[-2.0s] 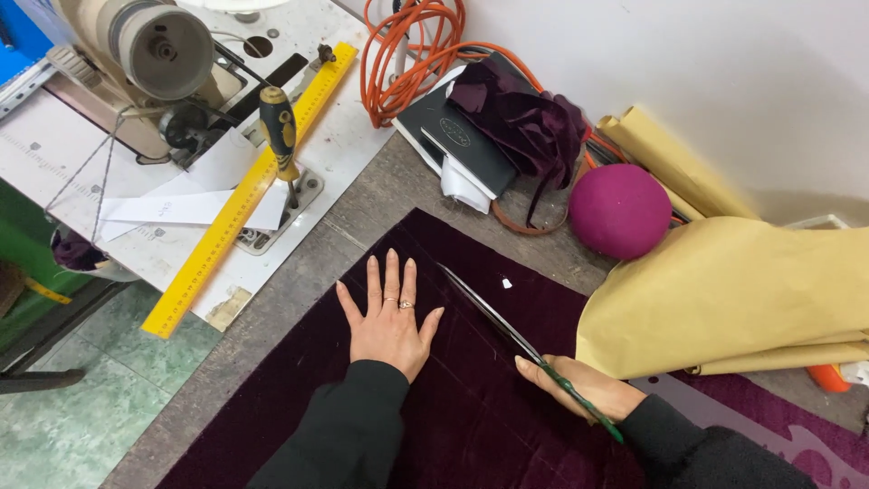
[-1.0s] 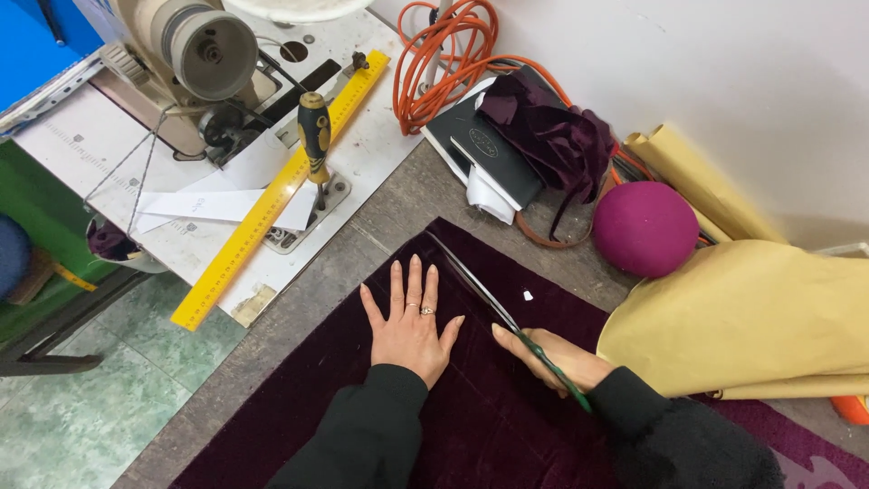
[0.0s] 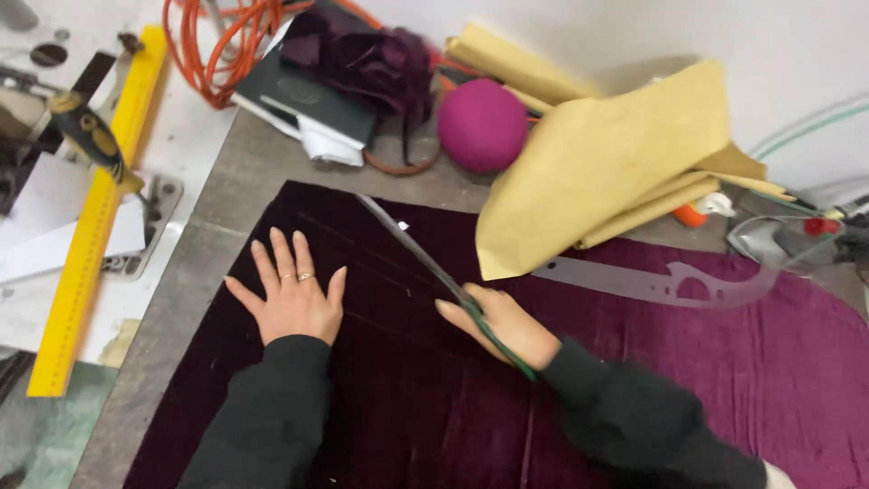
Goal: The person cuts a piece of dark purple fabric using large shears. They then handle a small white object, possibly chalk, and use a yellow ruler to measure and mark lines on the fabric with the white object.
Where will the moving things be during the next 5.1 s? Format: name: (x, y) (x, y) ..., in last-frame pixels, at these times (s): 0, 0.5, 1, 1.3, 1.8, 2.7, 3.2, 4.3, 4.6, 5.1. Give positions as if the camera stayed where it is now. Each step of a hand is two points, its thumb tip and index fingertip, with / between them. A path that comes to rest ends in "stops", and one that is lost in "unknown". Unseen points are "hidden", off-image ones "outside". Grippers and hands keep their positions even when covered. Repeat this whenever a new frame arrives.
large green-handled shears: (459, 295) (603, 408) (622, 442) (622, 449) (616, 454) (605, 438) (568, 422) hidden hidden (612, 448)
yellow paper pattern piece: (597, 166) (597, 166) (597, 166) (597, 166) (597, 166) (586, 122) (570, 174) (586, 212) (549, 95) (394, 61)
small purple velvet offcut: (421, 244) (421, 244) (421, 244) (421, 244) (421, 244) (421, 244) (437, 249) (779, 312) stops
left hand: (345, 272)/(299, 236) (345, 273)/(298, 237) (407, 225)/(394, 220) (388, 221)/(375, 218) (390, 194)/(383, 191) (480, 218)/(483, 195) (414, 242)/(392, 203) (521, 261)/(522, 253) (470, 47)/(455, 41) (310, 65)/(298, 44)
right hand: (439, 306)/(470, 325) (587, 428)/(574, 447) (606, 463)/(595, 484) (599, 472)/(598, 486) (597, 467)/(588, 479) (591, 458)/(577, 477) (540, 439)/(558, 462) unknown

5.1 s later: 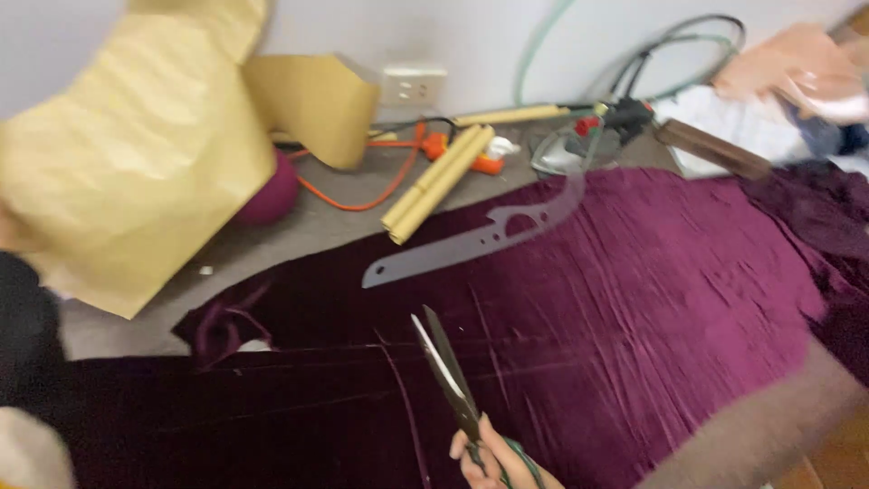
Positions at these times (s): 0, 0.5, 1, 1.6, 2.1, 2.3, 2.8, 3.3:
large green-handled shears: (464, 407) (444, 413) (426, 428) (407, 435) (382, 402) (370, 384) (366, 377) (357, 351)
yellow paper pattern piece: (143, 156) (149, 170) (157, 188) stops
small purple velvet offcut: (278, 310) (278, 310) (286, 308) (291, 303) (286, 308) (283, 306) (270, 300) (256, 298)
right hand: (485, 417)/(451, 455) (460, 402)/(429, 448) (441, 419)/(415, 467) (421, 428)/(397, 477) (387, 390)/(371, 434) (372, 381)/(362, 427) (367, 359)/(364, 411) (356, 328)/(359, 379)

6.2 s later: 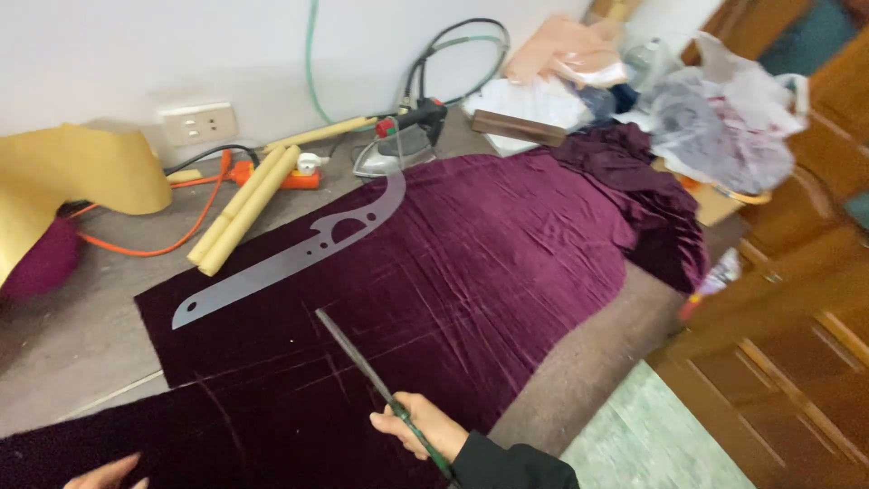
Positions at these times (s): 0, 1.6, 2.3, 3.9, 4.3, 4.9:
large green-handled shears: (386, 397) (222, 320) (116, 274) (132, 286) stops
small white chalk piece: hidden hidden (224, 304) (361, 315) (350, 305) (420, 329)
left hand: (155, 471)/(143, 448) (207, 311)/(195, 318) (143, 274)/(116, 253) unknown
right hand: (369, 414)/(395, 419) (227, 347)/(231, 330) (225, 306)/(227, 310) (362, 313)/(362, 320) (355, 305)/(349, 310) (424, 330)/(415, 330)

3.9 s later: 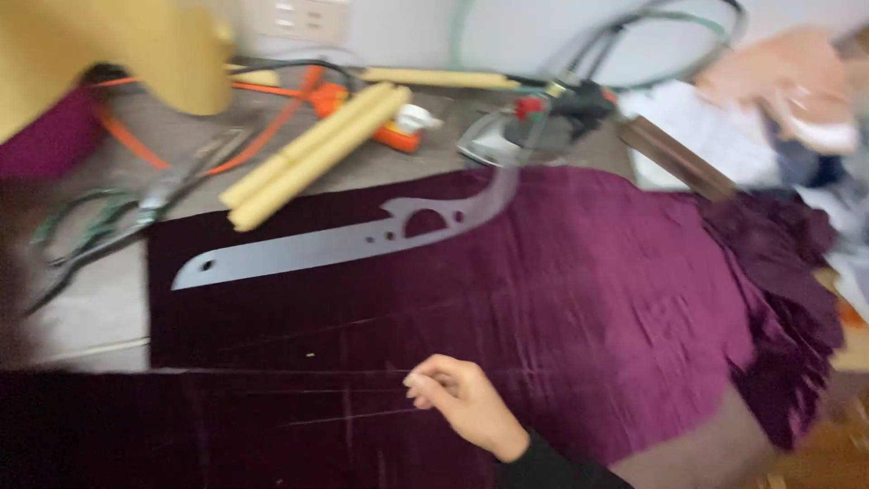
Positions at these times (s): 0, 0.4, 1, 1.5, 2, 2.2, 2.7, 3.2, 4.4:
small white chalk piece: (410, 380) (403, 372) (492, 482) (534, 419) (365, 443) outside outside outside hidden
right hand: (413, 381)/(409, 386) (410, 378)/(399, 375) outside/(483, 474) (542, 429)/(531, 417) (376, 449)/(367, 452) outside outside outside unknown

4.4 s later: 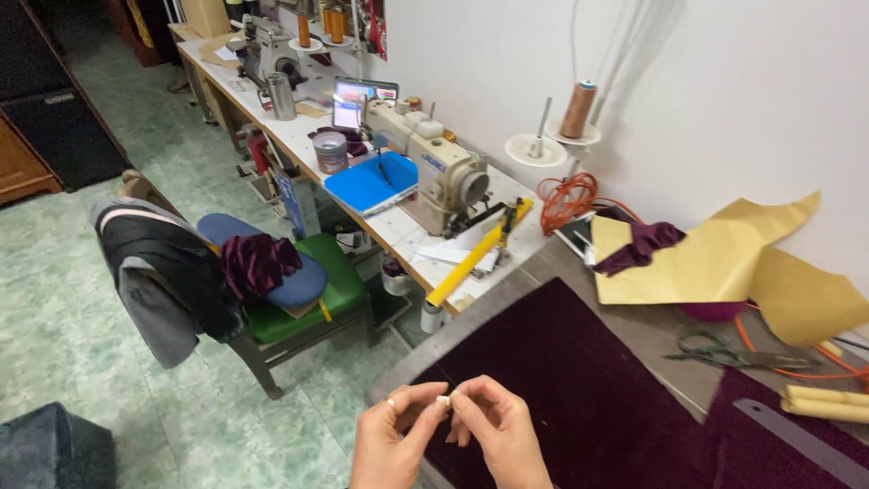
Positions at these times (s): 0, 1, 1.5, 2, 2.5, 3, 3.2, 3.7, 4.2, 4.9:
small white chalk piece: (443, 399) (296, 159) (277, 110) (283, 112) (295, 111) (399, 180) (443, 230) (484, 286) (491, 297) (492, 310)
round clear plastic chalk container: (330, 151) (330, 151) (322, 143) (336, 158) (323, 136) (434, 241) (476, 295) (488, 323) (484, 341) (488, 329)
left hand: (445, 403)/(448, 390) (292, 159)/(295, 155) (275, 111)/(278, 109) (281, 113)/(284, 111) (294, 112)/(294, 109) (394, 180)/(397, 177) (438, 227)/(443, 228) (483, 285)/(488, 285) (489, 295)/(496, 296) (490, 309)/(496, 314)
right hand: (454, 399)/(455, 408) (325, 172)/(328, 176) (306, 148)/(324, 130) (314, 159)/(331, 136) (304, 139)/(325, 110) (409, 238)/(453, 220) (447, 289)/(498, 273) (456, 317)/(510, 304) (491, 354)/(502, 349) (487, 343)/(491, 346)

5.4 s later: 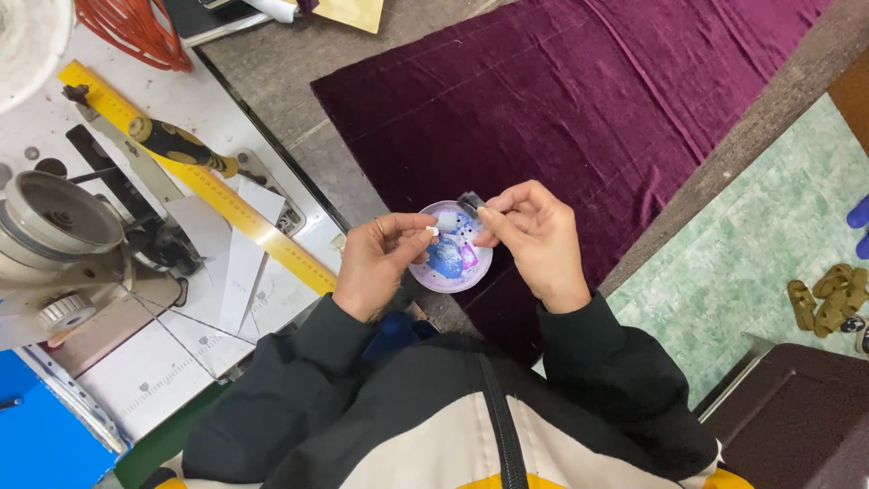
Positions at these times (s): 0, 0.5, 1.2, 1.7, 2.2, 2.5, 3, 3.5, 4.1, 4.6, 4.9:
metal razor blade: (471, 205) (443, 253) (445, 255) stops
left hand: (432, 234)/(433, 222) (443, 239)/(443, 225) (444, 242)/(445, 229) (441, 244)/(442, 230) (441, 242)/(441, 229) (443, 243)/(445, 228) stops
right hand: (481, 213)/(492, 207) (449, 258)/(442, 258) (452, 256)/(445, 258) (452, 254)/(444, 257) (455, 253)/(447, 253) stops

